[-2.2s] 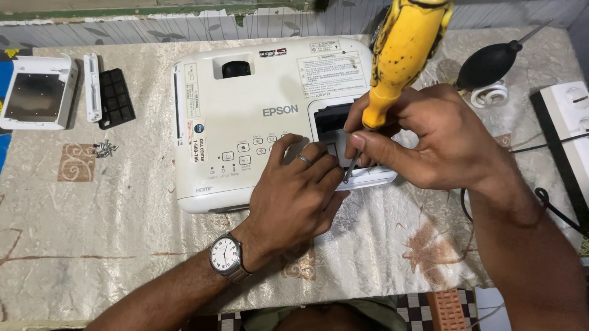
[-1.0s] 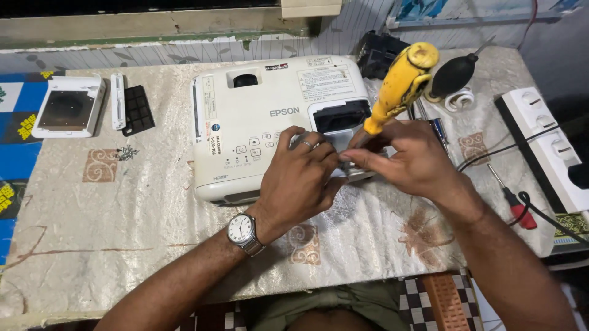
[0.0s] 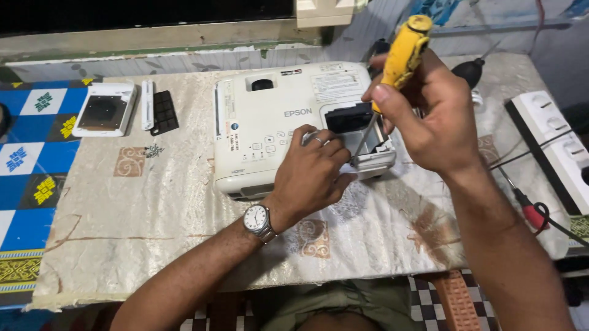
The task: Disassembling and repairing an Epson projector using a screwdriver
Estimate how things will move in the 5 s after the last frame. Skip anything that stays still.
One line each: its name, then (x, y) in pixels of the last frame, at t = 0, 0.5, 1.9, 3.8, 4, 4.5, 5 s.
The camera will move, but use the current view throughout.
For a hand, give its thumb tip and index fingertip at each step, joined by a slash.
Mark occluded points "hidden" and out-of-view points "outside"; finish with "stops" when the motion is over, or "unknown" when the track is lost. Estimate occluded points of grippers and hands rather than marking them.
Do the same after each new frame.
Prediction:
yellow-handled screwdriver: (388, 87) (382, 98) (388, 107) (440, 96) (447, 93) (460, 93) (457, 104)
left hand: (355, 177)/(342, 162) (354, 176)/(343, 161) (355, 175)/(343, 161) (163, 144)/(161, 143) (158, 150)/(160, 146) (151, 142)/(155, 137) (270, 126)/(267, 122)
right hand: (377, 88)/(379, 61) (381, 92)/(380, 34) (368, 91)/(381, 46) (482, 73)/(457, 83) (489, 71)/(508, 62) (501, 70)/(523, 66) (508, 82)/(518, 75)

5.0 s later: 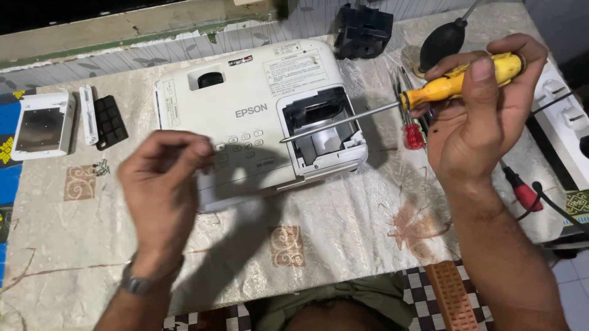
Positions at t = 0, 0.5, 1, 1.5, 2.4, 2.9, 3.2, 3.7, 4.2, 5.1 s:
yellow-handled screwdriver: (421, 95) (431, 104) (406, 113) (395, 98) (499, 87) (473, 86) (445, 85) (381, 88) (367, 93) (380, 102)
small metal screw: (214, 153) (278, 130) (256, 124) (223, 114) (353, 106) (361, 142) (353, 144) (348, 148) (341, 155) (364, 161)
left hand: (205, 143)/(199, 139) (263, 124)/(274, 126) (245, 122)/(256, 119) (232, 124)/(243, 103) (368, 158)/(343, 145) (369, 161)/(344, 145) stops
right hand: (480, 65)/(493, 52) (508, 83)/(516, 62) (464, 123)/(446, 97) (436, 93)/(443, 84) outside/(563, 75) (508, 37)/(556, 17) (458, 40)/outside (396, 67)/(393, 1) (366, 60)/(366, 13) (375, 68)/(372, 25)

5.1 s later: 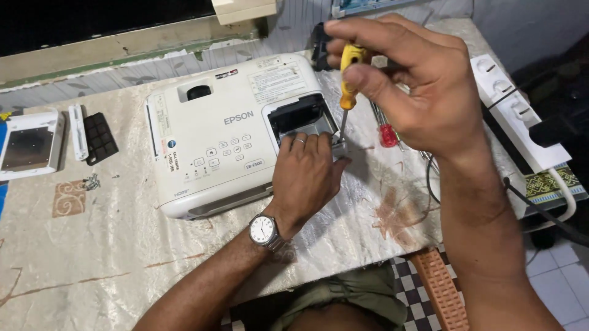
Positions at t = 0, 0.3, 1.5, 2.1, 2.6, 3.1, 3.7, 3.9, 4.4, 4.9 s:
yellow-handled screwdriver: (349, 90) (355, 76) (341, 72) (358, 83) (356, 95) (347, 96) (361, 90) (361, 95) (359, 99) (363, 93)
left hand: (350, 159)/(325, 145) (351, 160)/(325, 145) (351, 159)/(327, 131) (352, 159)/(335, 125) stops
right hand: (342, 62)/(336, 28) (327, 68)/(343, 17) (300, 81)/(322, 31) (334, 50)/(356, 12) (324, 66)/(344, 40) (315, 84)/(342, 17) (364, 57)/(356, 21) (336, 71)/(353, 26) (336, 66)/(364, 20) (340, 55)/(376, 27)

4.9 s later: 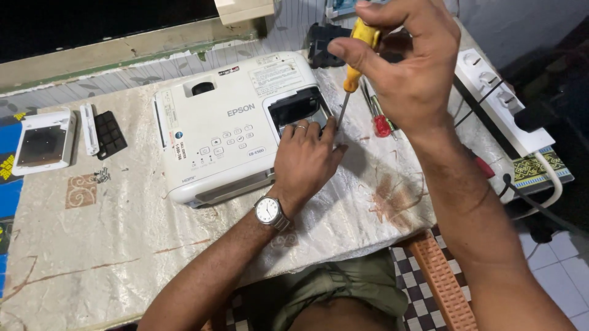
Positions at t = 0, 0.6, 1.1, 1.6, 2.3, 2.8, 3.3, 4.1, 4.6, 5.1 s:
yellow-handled screwdriver: (353, 74) (350, 75) (348, 75) (341, 73) (348, 69) (344, 64) (374, 48) (363, 62) (359, 64) (362, 60)
left hand: (347, 146)/(331, 114) (347, 146)/(330, 115) (347, 145)/(330, 115) (347, 144)/(331, 113) (348, 144)/(329, 115) (349, 143)/(326, 113) (334, 155)/(317, 124) (341, 152)/(316, 142) (340, 147)/(318, 141) (340, 147)/(318, 141)
right hand: (332, 40)/(362, 13) (347, 42)/(358, 16) (353, 41)/(349, 14) (351, 45)/(345, 16) (340, 51)/(359, 12) (334, 64)/(356, 1) (359, 37)/outside (350, 66)/(393, 6) (339, 75)/(375, 8) (340, 85)/(380, 14)

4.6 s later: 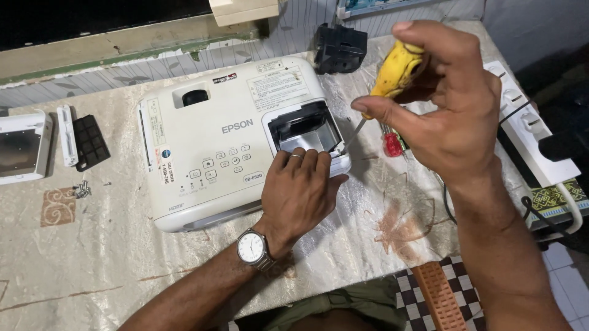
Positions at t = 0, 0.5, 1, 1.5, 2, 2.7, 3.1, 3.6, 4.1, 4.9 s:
yellow-handled screwdriver: (378, 99) (383, 96) (363, 99) (401, 103) (393, 121) (394, 118) (424, 97) (431, 78) (442, 77) (465, 69)
small metal screw: hidden hidden hidden hidden hidden (379, 194) (380, 186) (362, 174) (356, 163) (352, 157)
left hand: (347, 175)/(322, 165) (346, 175)/(322, 165) (345, 176)/(322, 165) (246, 105)/(214, 92) (173, 102)/(151, 128) (191, 107)/(174, 95) (360, 206)/(359, 189) (363, 180)/(366, 181) (357, 174)/(363, 166) (354, 168)/(358, 153)
right hand: (353, 108)/(406, 36) (354, 119)/(412, 46) (338, 97)/(395, 55) (405, 53)/(477, 28) (367, 76)/(371, 73) (395, 66)/(397, 61) (461, 22)/(461, 29) outside/(481, 4) outside/(479, 31) (568, 7)/(505, 24)

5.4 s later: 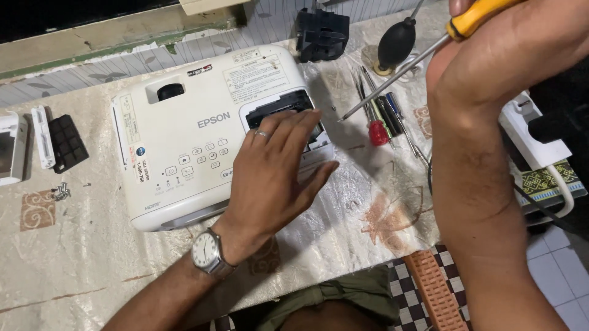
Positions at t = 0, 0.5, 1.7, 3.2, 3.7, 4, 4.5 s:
yellow-handled screwdriver: (427, 46) (416, 40) (359, 59) (349, 87) (334, 92) (345, 96) (351, 87)
small metal screw: (333, 140) (339, 129) (324, 131) hidden hidden hidden hidden
left hand: (335, 164)/(315, 113) (332, 163)/(308, 141) stops

